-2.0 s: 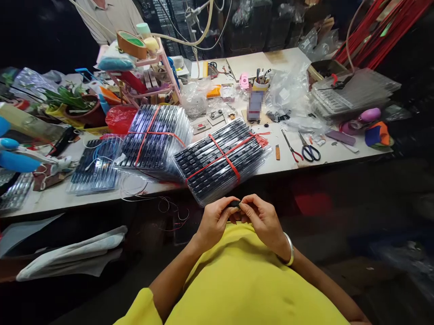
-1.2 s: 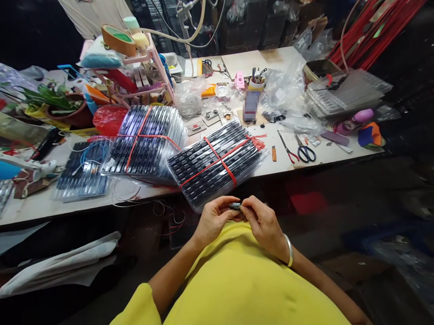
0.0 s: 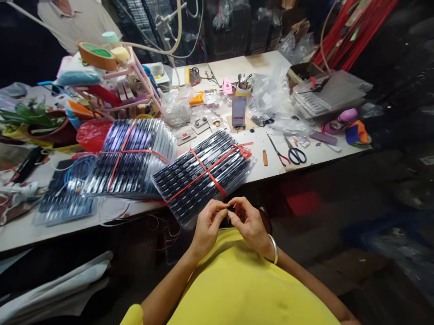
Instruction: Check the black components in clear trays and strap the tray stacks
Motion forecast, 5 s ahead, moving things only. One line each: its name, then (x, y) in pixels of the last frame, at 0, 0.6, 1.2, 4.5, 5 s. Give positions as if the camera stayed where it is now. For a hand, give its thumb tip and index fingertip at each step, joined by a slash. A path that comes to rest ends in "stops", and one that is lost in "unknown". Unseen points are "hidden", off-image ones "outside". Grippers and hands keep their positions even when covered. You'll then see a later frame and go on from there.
small black component: (231, 209) (268, 178) (264, 161) hidden hidden
strapped stack of trays with black components: (202, 176) (202, 176) (206, 177) outside outside
left hand: (226, 209)/(229, 209) (264, 159)/(264, 163) (271, 149)/(259, 158) unknown
right hand: (230, 214)/(228, 207) (269, 183)/(266, 176) (268, 159)/(267, 162) outside outside

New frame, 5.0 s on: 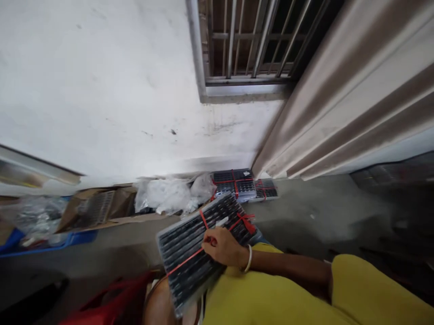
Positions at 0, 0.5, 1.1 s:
strapped stack of trays with black components: (203, 248) (237, 162) (236, 168)
right hand: (203, 245)/(204, 247) (231, 161)/(232, 163) (232, 171)/(231, 162)

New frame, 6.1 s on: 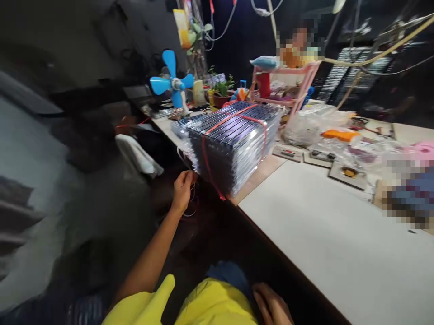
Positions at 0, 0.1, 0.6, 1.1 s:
left hand: (194, 173)/(196, 176) (191, 182)/(193, 185) (222, 189)/(222, 198) (205, 177)/(204, 181)

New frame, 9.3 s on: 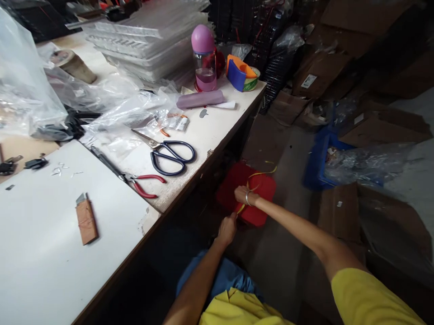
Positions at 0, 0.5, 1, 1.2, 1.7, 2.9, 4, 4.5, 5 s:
left hand: (240, 220)/(237, 217) (243, 214)/(243, 209) (241, 208)/(242, 199) (241, 209)/(242, 199) (226, 205)/(224, 202) unknown

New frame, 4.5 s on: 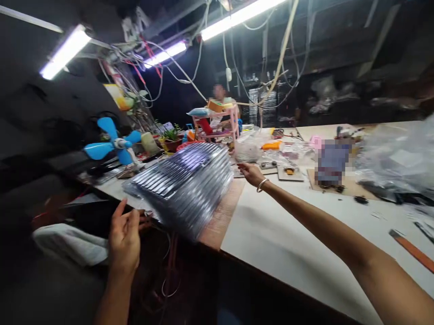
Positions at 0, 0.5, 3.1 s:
stack of purple-tinted clear trays: (184, 188) (187, 187) (223, 176)
left hand: (138, 211)/(126, 200) (139, 185)/(134, 183) (265, 214)/(260, 210)
right hand: (236, 168)/(235, 166) (233, 149)/(229, 156) (379, 233)/(409, 254)

